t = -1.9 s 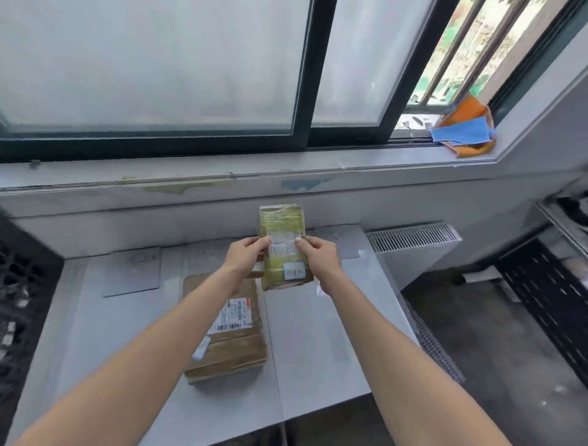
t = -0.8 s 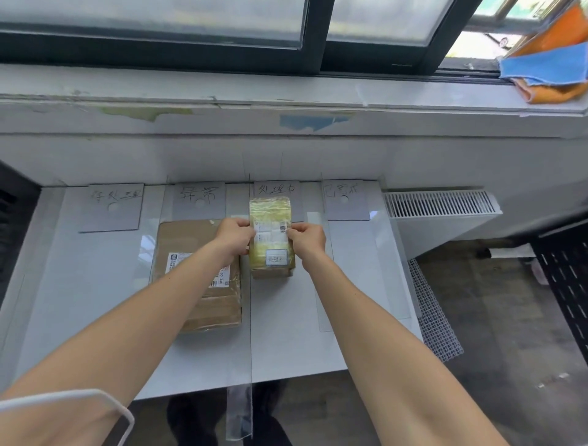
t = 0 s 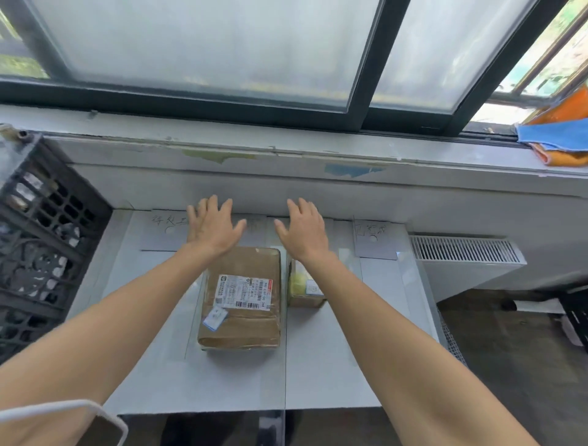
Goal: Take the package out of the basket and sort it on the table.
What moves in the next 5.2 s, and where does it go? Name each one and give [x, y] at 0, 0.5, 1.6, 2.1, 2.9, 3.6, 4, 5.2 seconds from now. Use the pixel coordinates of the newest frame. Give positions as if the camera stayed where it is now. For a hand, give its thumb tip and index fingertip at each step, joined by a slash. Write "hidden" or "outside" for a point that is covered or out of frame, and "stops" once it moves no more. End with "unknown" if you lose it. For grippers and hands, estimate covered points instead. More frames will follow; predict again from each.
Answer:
small white-labelled box: hidden outside outside outside outside [142, 171] [179, 184] [311, 235]
left hand: [243, 219]/[227, 198] outside outside outside outside [113, 175]/[118, 154] [153, 186]/[157, 167] [293, 236]/[294, 225]
right hand: [278, 218]/[293, 200] [38, 164]/[65, 137] outside outside outside [154, 142]/[153, 130] [194, 158]/[192, 146] [325, 241]/[327, 232]

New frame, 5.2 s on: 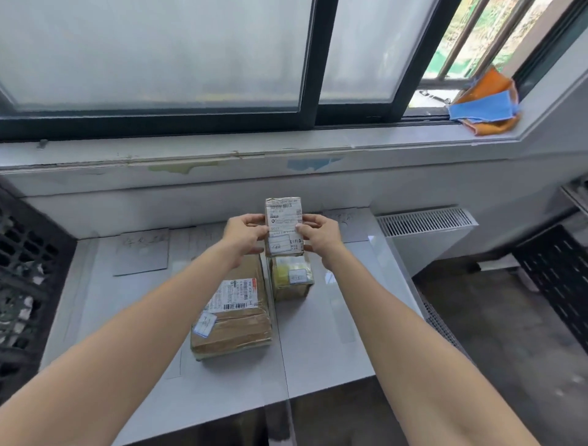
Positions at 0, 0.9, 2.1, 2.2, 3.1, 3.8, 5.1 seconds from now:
small white-labelled box: [284, 226] [356, 238] [349, 252] stops
left hand: [267, 229]/[267, 219] [350, 233]/[350, 234] [301, 202]/[283, 191] [271, 200]/[253, 187] outside outside outside
right hand: [298, 229]/[298, 221] [374, 238]/[369, 232] [320, 206]/[324, 192] [292, 204]/[297, 187] outside outside outside

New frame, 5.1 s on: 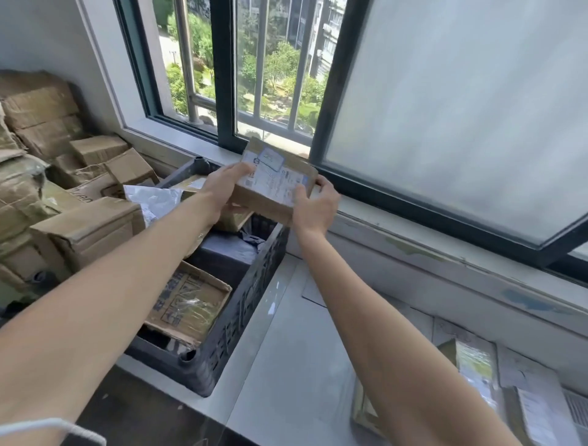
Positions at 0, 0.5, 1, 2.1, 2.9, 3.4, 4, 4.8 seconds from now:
brown box with blue-marked label: [274, 181] [353, 224] [366, 265] outside outside outside stops
left hand: [256, 167]/[254, 174] [331, 222]/[331, 225] [359, 238]/[361, 246] outside outside [567, 434]/[560, 431] [457, 309]/[437, 283] [209, 202]/[195, 190]
right hand: [299, 185]/[315, 177] [372, 221]/[372, 223] [384, 259]/[383, 248] outside outside outside [495, 326]/[500, 306] [229, 212]/[237, 199]

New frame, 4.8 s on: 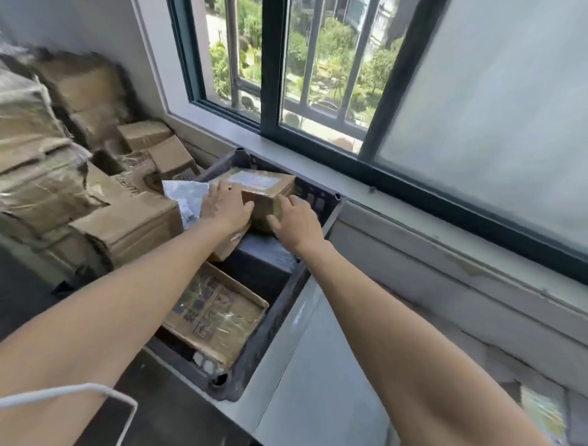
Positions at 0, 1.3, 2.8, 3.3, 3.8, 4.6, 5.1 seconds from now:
taped brown box with red-stamped label: [256, 194] [321, 167] [561, 365] outside outside outside outside
left hand: [250, 201]/[235, 186] [305, 159]/[313, 173] [559, 345]/[532, 323] outside outside outside outside
right hand: [270, 214]/[279, 199] [327, 201]/[340, 206] outside outside outside outside outside

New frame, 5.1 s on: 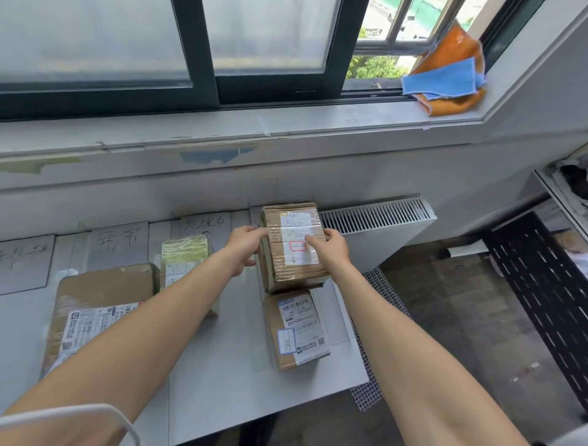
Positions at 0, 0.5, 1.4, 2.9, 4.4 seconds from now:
left hand: [269, 229]/[257, 228] [248, 218]/[239, 218] [261, 234]/[246, 224] outside outside
right hand: [306, 237]/[324, 230] [292, 230]/[313, 222] [297, 222]/[312, 208] outside outside

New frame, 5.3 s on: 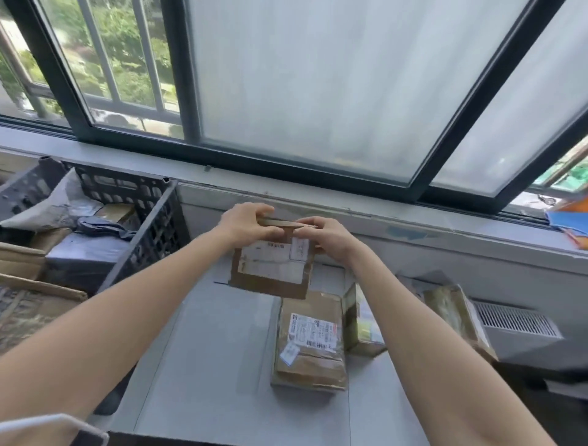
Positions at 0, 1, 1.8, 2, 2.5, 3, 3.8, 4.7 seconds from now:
flat brown box with creased label: [273, 258] [469, 341] [503, 411] [494, 401] [488, 385] [488, 385] hidden hidden
worn box with blue printed characters: [32, 313] [32, 313] [32, 313] [32, 313] [32, 313] [32, 313] [32, 313] [22, 285]
left hand: [283, 232]/[274, 210] [431, 324]/[432, 317] [459, 385]/[455, 384] [456, 377]/[453, 376] [448, 316]/[430, 289] [305, 240]/[290, 215] [46, 220]/[28, 212] outside
right hand: [294, 232]/[293, 224] [481, 340]/[480, 338] [514, 410]/[507, 402] [504, 401]/[498, 390] [487, 325]/[489, 312] [326, 244]/[335, 221] [72, 228]/[85, 209] [27, 249]/[40, 261]

